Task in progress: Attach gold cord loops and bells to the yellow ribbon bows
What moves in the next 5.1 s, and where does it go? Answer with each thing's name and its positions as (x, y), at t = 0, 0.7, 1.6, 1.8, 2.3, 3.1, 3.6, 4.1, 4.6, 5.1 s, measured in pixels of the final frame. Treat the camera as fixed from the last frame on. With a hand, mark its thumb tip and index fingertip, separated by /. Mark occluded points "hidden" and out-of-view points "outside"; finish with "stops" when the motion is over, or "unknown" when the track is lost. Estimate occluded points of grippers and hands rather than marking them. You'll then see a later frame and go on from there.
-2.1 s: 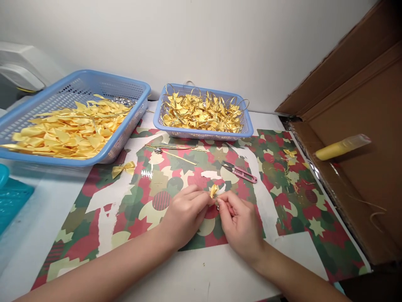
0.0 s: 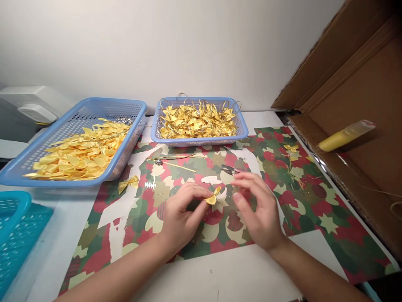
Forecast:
yellow ribbon bow with bell: (214, 197) (219, 201) (227, 210) (222, 197) (220, 193) (214, 193) (217, 195) (218, 193) (217, 196) (224, 211)
left hand: (208, 198)/(215, 201) (218, 205)/(221, 211) (221, 205)/(219, 213) (222, 198)/(216, 206) (220, 191)/(210, 196) (218, 194)/(220, 189) (215, 189)/(220, 189) (217, 190)/(222, 186) (213, 188)/(219, 186) (225, 211)/(227, 203)
right hand: (231, 195)/(226, 191) (224, 193)/(224, 201) (247, 172)/(248, 174) (258, 165)/(260, 166) (243, 182)/(242, 186) (232, 198)/(226, 202) (225, 206)/(220, 213) (219, 200)/(221, 203) (226, 203)/(225, 204) (255, 168)/(255, 173)

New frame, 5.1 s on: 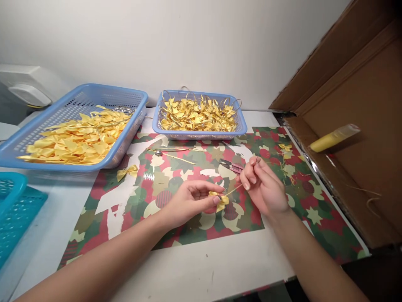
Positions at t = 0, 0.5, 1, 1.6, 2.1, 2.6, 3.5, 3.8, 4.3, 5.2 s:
yellow ribbon bow with bell: (220, 201) (223, 214) (227, 213) (224, 211) (225, 216) (222, 209) (216, 211) (212, 212) stops
gold cord for loop: (179, 158) (179, 158) (179, 158) (179, 158) (179, 158) (179, 158) (179, 158) (179, 158) (179, 164) (194, 183)
left hand: (223, 199)/(224, 193) (225, 219)/(230, 210) (227, 210)/(229, 206) (228, 219)/(228, 206) (230, 226)/(230, 211) (230, 218)/(225, 207) (215, 223)/(211, 207) (183, 180)/(183, 172) (168, 172)/(167, 156) (181, 190)/(175, 207)
right hand: (252, 161)/(252, 166) (243, 163)/(246, 166) (241, 165)/(244, 166) (244, 164)/(247, 165) (242, 163)/(246, 165) (243, 157)/(246, 162) (199, 149)/(200, 146) (194, 155)/(196, 149) (193, 167)/(192, 160) (205, 184)/(205, 186)

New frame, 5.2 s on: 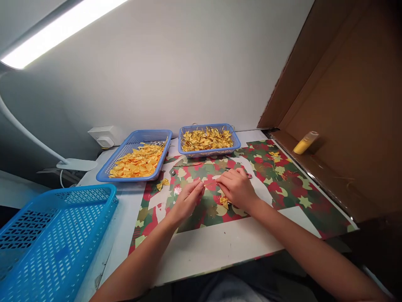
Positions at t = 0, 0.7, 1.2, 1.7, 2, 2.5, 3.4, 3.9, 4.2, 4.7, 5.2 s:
gold cord for loop: (210, 179) (208, 178) (211, 183) (205, 184) (208, 185) (209, 193) (211, 198) (211, 197) (209, 197) (213, 198) (224, 196)
left hand: (203, 182)/(201, 195) (198, 181)/(197, 183) (207, 190)/(206, 189) (202, 182)/(201, 179) (203, 186)/(204, 183) (208, 187)/(209, 191) (208, 189)/(211, 191) (209, 189)/(210, 193) (207, 189)/(207, 195) (213, 192)/(209, 200) (225, 203)/(222, 201)
right hand: (217, 181)/(217, 183) (224, 176)/(223, 183) (222, 178)/(218, 181) (211, 183)/(211, 184) (213, 182)/(214, 184) (211, 184)/(213, 184) (211, 187)/(215, 188) (210, 190)/(215, 190) (211, 193)/(214, 184) (215, 192)/(219, 200) (233, 196)/(233, 200)

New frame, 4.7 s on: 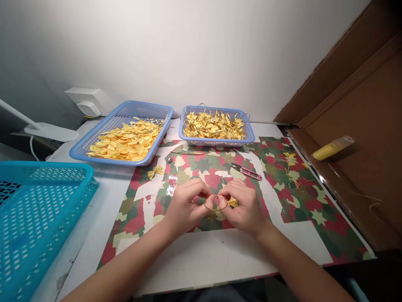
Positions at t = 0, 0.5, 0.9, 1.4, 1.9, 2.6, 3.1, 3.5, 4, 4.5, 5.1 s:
yellow ribbon bow with bell: (232, 202) (231, 201) (231, 199) (227, 193) (226, 192) (226, 192) (227, 194) (224, 195) (219, 193) (225, 205) (221, 197)
gold cord for loop: (216, 203) (227, 197) (229, 201) (229, 197) (231, 200) (229, 201) (225, 197) (223, 197) (225, 196) (232, 202) (227, 203)
left hand: (217, 195)/(210, 204) (227, 206)/(223, 202) (225, 204)/(223, 202) (225, 199)/(221, 195) (224, 195)/(221, 205) (227, 196)/(221, 205) (223, 200)/(216, 207) (223, 200)/(216, 207) (218, 192)/(212, 202) (220, 206)/(216, 213) (220, 194)/(212, 202)
right hand: (219, 196)/(223, 207) (237, 199)/(237, 204) (239, 200)/(243, 208) (234, 195)/(237, 203) (233, 193)/(232, 203) (232, 193)/(231, 201) (235, 192)/(227, 194) (227, 190)/(229, 199) (257, 195)/(256, 210) (257, 182)/(252, 196) (261, 214)/(254, 227)

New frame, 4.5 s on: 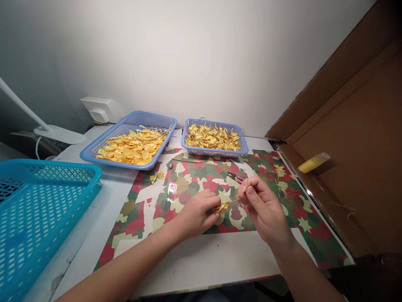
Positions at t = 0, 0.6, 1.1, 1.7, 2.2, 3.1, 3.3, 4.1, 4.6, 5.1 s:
yellow ribbon bow with bell: (222, 207) (218, 200) (214, 194) (216, 195) (215, 192) (222, 212) (212, 199) (212, 199) (215, 203) (216, 203)
gold cord for loop: (229, 204) (224, 205) (221, 205) (217, 203) (216, 193) (213, 219) (208, 198) (208, 199) (214, 213) (216, 216)
left hand: (217, 209)/(214, 216) (218, 198)/(210, 205) (214, 192)/(207, 200) (216, 194)/(210, 202) (213, 191)/(206, 199) (224, 209)/(214, 217) (215, 198)/(206, 206) (214, 196)/(205, 206) (214, 200)/(210, 211) (214, 203)/(214, 211)
right hand: (249, 185)/(246, 197) (253, 212)/(247, 222) (240, 216)/(236, 229) (223, 193)/(219, 200) (239, 184)/(236, 190) (215, 180)/(217, 185) (223, 183)/(222, 187) (228, 201)/(225, 206) (230, 204)/(225, 208) (230, 205)/(226, 210)

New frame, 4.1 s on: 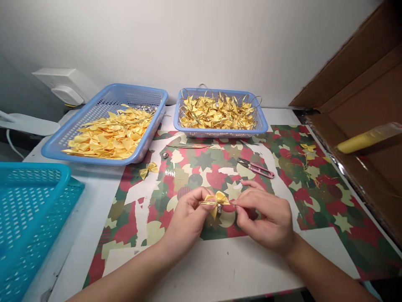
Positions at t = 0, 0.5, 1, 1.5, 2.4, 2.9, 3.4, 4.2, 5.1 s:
yellow ribbon bow with bell: (217, 203) (222, 210) (222, 211) (222, 211) (221, 209) (221, 214) (223, 215) (223, 215) (219, 212)
gold cord for loop: (212, 203) (220, 227) (223, 230) (223, 231) (216, 222) (214, 210) (212, 215) (212, 217) (205, 207)
left hand: (219, 198)/(208, 212) (220, 207)/(214, 222) (219, 210)/(219, 224) (220, 210)/(220, 223) (222, 205)/(211, 221) (224, 211)/(216, 218) (227, 209)/(216, 221) (227, 207)/(216, 222) (224, 207)/(211, 217)
right hand: (240, 205)/(235, 213) (243, 210)/(236, 220) (243, 212)/(237, 223) (243, 212)/(238, 225) (236, 208)/(233, 219) (232, 202)/(230, 210) (229, 204)/(229, 212) (229, 204)/(229, 209) (242, 208)/(234, 215)

